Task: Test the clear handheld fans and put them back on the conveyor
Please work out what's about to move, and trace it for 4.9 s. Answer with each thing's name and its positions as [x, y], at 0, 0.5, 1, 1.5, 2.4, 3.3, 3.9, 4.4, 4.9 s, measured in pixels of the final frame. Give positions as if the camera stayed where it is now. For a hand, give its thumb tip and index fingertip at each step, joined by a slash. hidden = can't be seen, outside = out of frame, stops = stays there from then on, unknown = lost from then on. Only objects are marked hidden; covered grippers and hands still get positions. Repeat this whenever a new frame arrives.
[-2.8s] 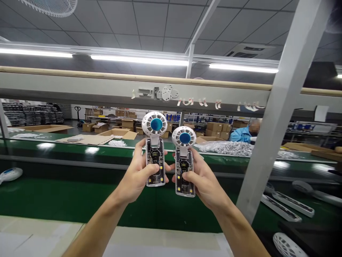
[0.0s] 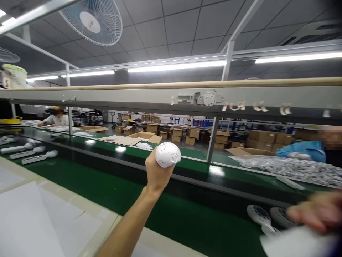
clear handheld fan: [167, 156] [107, 152] [137, 176] [161, 194] [80, 168] stops
clear handheld fan: hidden hidden [209, 207] [93, 174] stops
clear handheld fan: [262, 220] [262, 220] [262, 220] [245, 228] [195, 177] [199, 162] [203, 163] [206, 164] [202, 166]
clear handheld fan: [282, 217] [282, 217] [282, 217] [282, 217] [235, 217] [225, 172] [229, 172] [231, 172] [228, 169]
left hand: [176, 157]/[169, 153] [151, 146]/[144, 151] unknown

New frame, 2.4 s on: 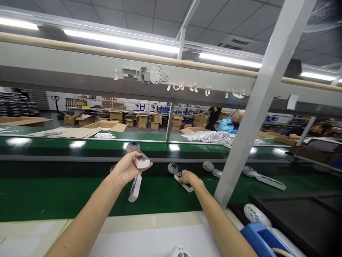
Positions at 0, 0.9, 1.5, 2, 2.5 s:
clear handheld fan: [138, 156] [131, 139] [135, 139] [138, 140] [137, 144]
clear handheld fan: [181, 178] [168, 146] [170, 145] stops
left hand: [142, 154]/[141, 152] [146, 156]/[139, 130] [148, 157]/[141, 130] [150, 157]/[142, 132] [148, 159]/[143, 135]
right hand: [179, 179]/[181, 178] [166, 158]/[166, 143] [167, 159]/[168, 140] [169, 158]/[171, 133] [169, 160]/[171, 133]

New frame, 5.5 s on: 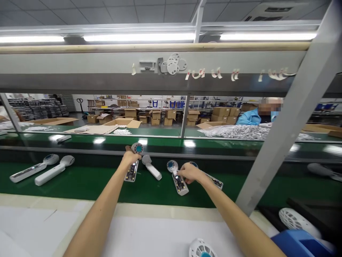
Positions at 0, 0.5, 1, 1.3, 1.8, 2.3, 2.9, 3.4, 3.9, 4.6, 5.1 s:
clear handheld fan: hidden [128, 167] [49, 165] stops
clear handheld fan: [178, 178] [88, 172] stops
clear handheld fan: [152, 167] [152, 167] [137, 167] [142, 143] [160, 132] [165, 136] [161, 133] [163, 133] [165, 134] [113, 135] [107, 136]
clear handheld fan: [211, 178] [195, 175] [184, 167] [185, 146] [189, 138] [194, 136] [197, 134] [195, 136] [194, 136] hidden hidden
right hand: [177, 173]/[180, 175] [196, 182]/[197, 179] [184, 175]/[186, 172] [183, 151]/[183, 148] [186, 151]/[188, 134] [190, 152]/[191, 129] [193, 150]/[193, 129] [191, 149]/[190, 132] [190, 149]/[189, 130] unknown

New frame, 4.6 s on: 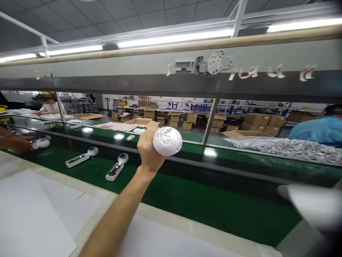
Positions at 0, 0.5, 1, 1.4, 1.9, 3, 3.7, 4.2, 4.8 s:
clear handheld fan: [166, 141] [136, 137] [168, 160] [173, 160] [158, 179] [138, 184] stops
clear handheld fan: hidden hidden [222, 161] [196, 187] [184, 184] stops
clear handheld fan: outside outside outside outside outside hidden [232, 142] [195, 154] [184, 160]
left hand: [168, 137]/[162, 133] [154, 129]/[146, 133] [171, 145]/[167, 142] [178, 155]/[170, 139] [162, 169]/[157, 157] [164, 164]/[161, 153] [198, 163]/[200, 158] [207, 156]/[199, 155] [203, 151]/[202, 156]

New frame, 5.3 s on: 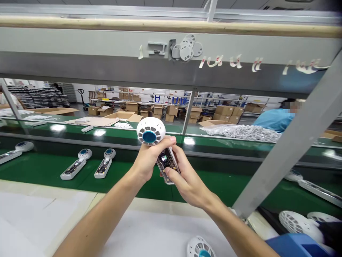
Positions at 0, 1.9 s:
right hand: [166, 168]/[162, 143] [186, 149]/[181, 146]

